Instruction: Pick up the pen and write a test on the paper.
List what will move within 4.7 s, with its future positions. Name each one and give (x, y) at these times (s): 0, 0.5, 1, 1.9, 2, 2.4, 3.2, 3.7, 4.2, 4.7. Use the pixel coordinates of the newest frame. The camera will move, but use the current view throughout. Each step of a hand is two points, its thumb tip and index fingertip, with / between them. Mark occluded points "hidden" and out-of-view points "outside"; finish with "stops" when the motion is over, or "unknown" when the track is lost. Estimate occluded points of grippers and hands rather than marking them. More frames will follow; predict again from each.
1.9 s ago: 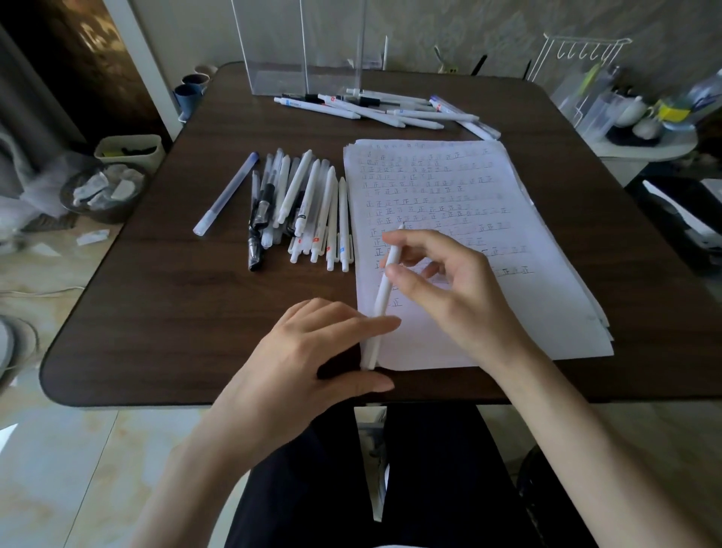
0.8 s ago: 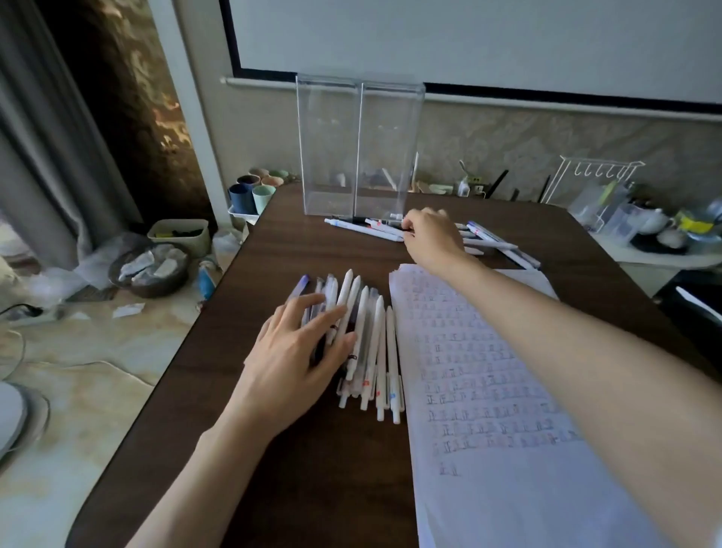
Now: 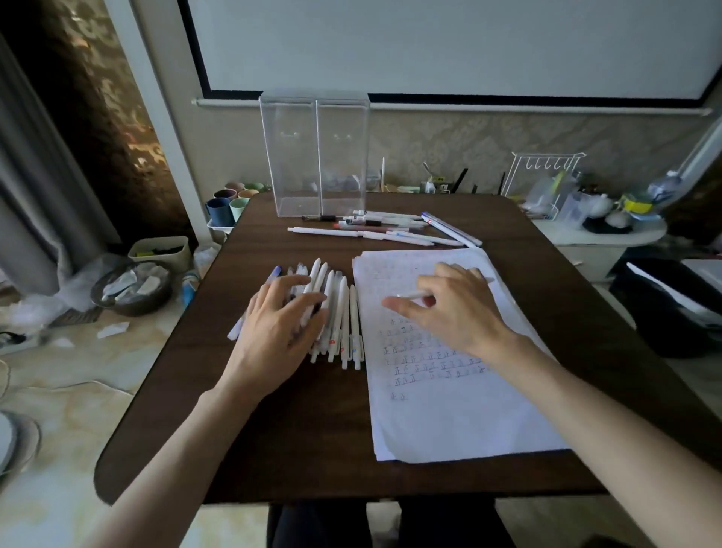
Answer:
white pen with red label: (426, 294) (485, 311) (476, 315) (469, 327) (472, 326) (468, 327) (402, 364) (373, 326) (321, 298) (314, 294)
left hand: (329, 315)/(327, 302) (449, 429)/(429, 378) (414, 418)/(402, 387) (407, 417)/(416, 388) (406, 418)/(416, 388) (406, 416)/(415, 388) (416, 426)/(419, 369) (399, 386)/(392, 338) (331, 314)/(324, 301) (325, 314)/(323, 305)
right hand: (387, 300)/(430, 314) (441, 316)/(480, 323) (423, 299)/(424, 324) (414, 343)/(441, 355) (415, 341)/(441, 354) (413, 342)/(439, 355) (412, 335)/(397, 312) (383, 308)/(376, 273) (374, 235)/(361, 230) (350, 226)/(343, 226)

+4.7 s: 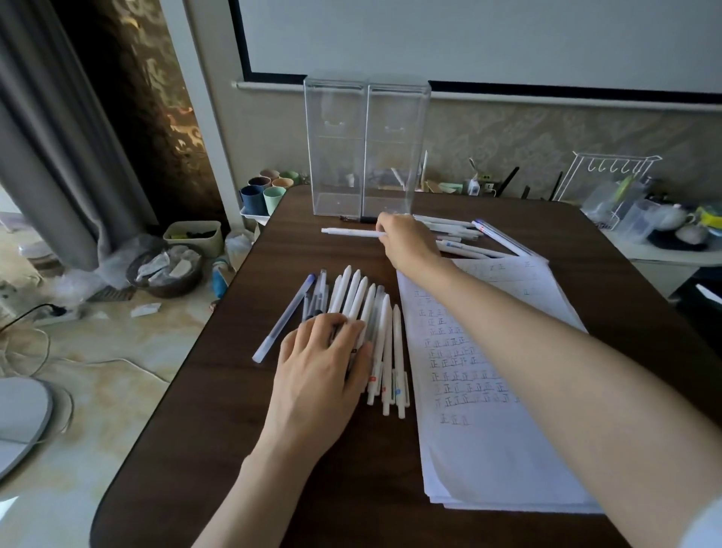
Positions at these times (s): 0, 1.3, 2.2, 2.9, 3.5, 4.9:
white pen with blue label: (363, 233) (560, 382) (564, 383) (552, 383) (550, 382) (349, 285)
left hand: (364, 343)/(361, 328) (433, 416)/(427, 399) (469, 510)/(482, 465) (464, 509)/(478, 464) (467, 509)/(481, 464) (369, 321)/(368, 293)
right hand: (393, 232)/(385, 232) (473, 373)/(510, 390) (484, 381)/(519, 402) (475, 382)/(512, 404) (473, 390)/(513, 407) (422, 296)/(415, 265)

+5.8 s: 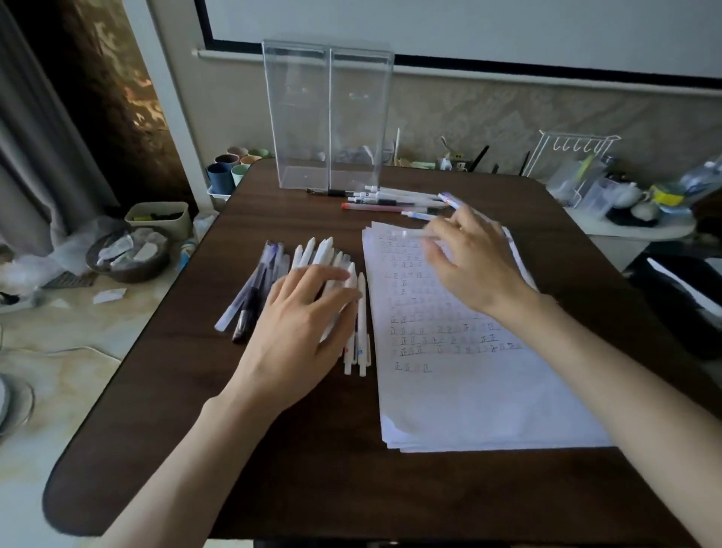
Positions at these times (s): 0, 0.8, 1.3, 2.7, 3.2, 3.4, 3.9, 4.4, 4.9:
white pen with red label: (434, 234) (528, 334) (508, 330) (468, 374) (495, 408) (593, 432) outside hidden hidden
left hand: (350, 306)/(356, 296) (434, 445)/(440, 412) (436, 448)/(447, 405) (478, 457)/(469, 370) (536, 535)/(541, 436) outside/(624, 492) outside outside (396, 301)/(397, 289)
right hand: (420, 234)/(424, 241) (504, 290)/(465, 299) (437, 330)/(466, 349) (446, 337)/(446, 313) (519, 359)/(504, 340) (619, 385)/(605, 360) outside outside (443, 270)/(429, 267)

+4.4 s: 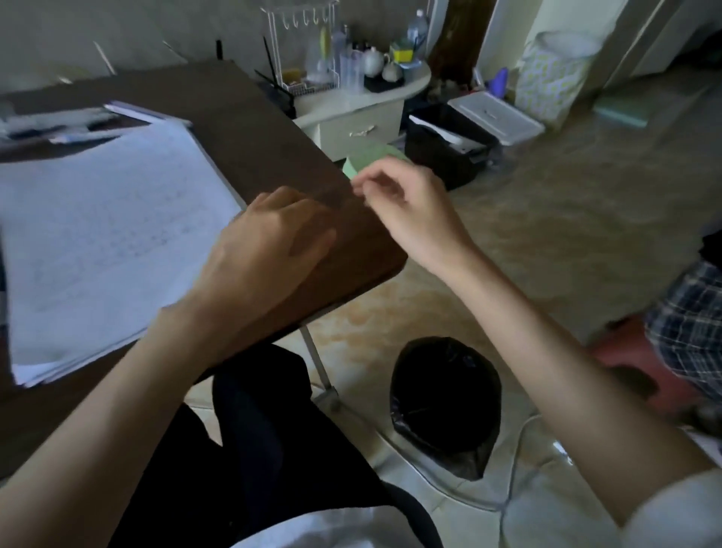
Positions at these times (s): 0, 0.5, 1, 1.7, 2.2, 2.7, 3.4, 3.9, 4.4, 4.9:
white pen with blue label: (96, 134) (96, 134) (89, 138) (90, 169) (137, 224) (113, 245) (128, 213) (128, 215) (74, 284) (157, 268)
left hand: (332, 228)/(333, 217) (12, 242)/(17, 228) (18, 267)/(25, 261) outside/(21, 294) (37, 350)/(67, 329) (52, 364)/(105, 316) (47, 360)/(102, 317) (47, 352)/(93, 320) (69, 370)/(58, 300) (188, 327)/(175, 295)
right hand: (365, 182)/(350, 185) (78, 186)/(67, 189) (110, 133)/(103, 127) (77, 185)/(18, 177) (57, 266)/(106, 244) (19, 254)/(61, 267) (96, 254)/(109, 251) (94, 258)/(108, 258) (60, 248)/(22, 230) (121, 231)/(98, 218)

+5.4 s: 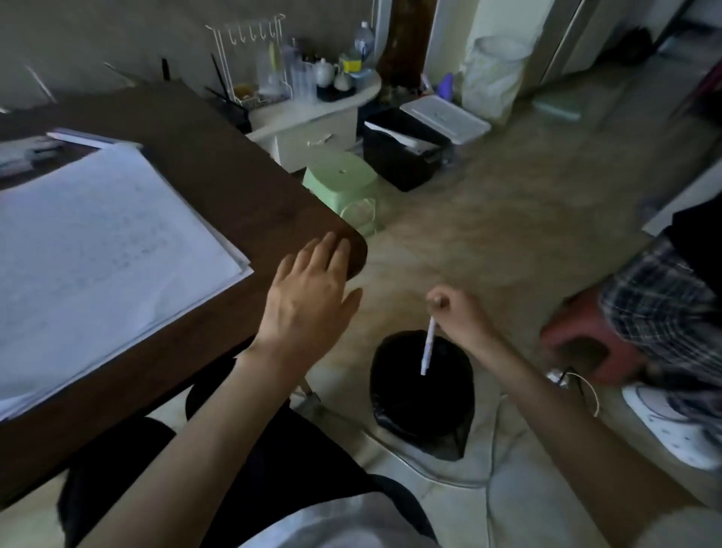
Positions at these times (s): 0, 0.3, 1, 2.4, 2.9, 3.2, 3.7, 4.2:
white pen with red label: (90, 140) (90, 140) (90, 140) (63, 258) (137, 228) (140, 228) (151, 221) (173, 238)
left hand: (360, 283)/(344, 230) (354, 292)/(342, 248) outside outside outside outside outside (25, 356)/outside
right hand: (434, 304)/(428, 304) (424, 285)/(424, 277) (66, 194)/(56, 185) (62, 263)/(8, 247) outside/(77, 256) outside/(70, 258) (24, 184)/(16, 171) (42, 281)/(76, 279)

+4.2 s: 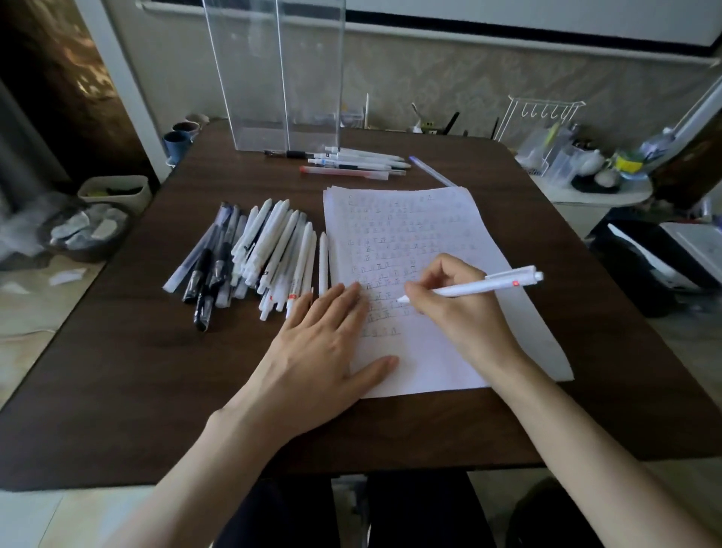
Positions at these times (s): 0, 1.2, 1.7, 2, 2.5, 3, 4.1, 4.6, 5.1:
white pen with red label: (472, 286) (465, 281) (486, 277) (390, 301) (390, 310) (328, 238) (281, 252) stops
translucent pen with blue end: (435, 174) (435, 174) (435, 174) (435, 174) (435, 174) (435, 174) (447, 126) (460, 281) (438, 280)
left hand: (395, 356)/(368, 278) (397, 357)/(373, 282) (394, 355)/(373, 285) (398, 366)/(385, 287) (406, 383)/(401, 321) (314, 281)/(318, 247) (375, 323)/(368, 291) (378, 313)/(354, 279) (386, 296)/(378, 282)
right hand: (402, 287)/(424, 298) (407, 295)/(437, 306) (416, 258)/(431, 292) (416, 281)/(400, 253) (395, 283)/(382, 263) (337, 233)/(327, 193) (453, 148)/(458, 152) (405, 284)/(421, 286) (416, 260)/(430, 278)

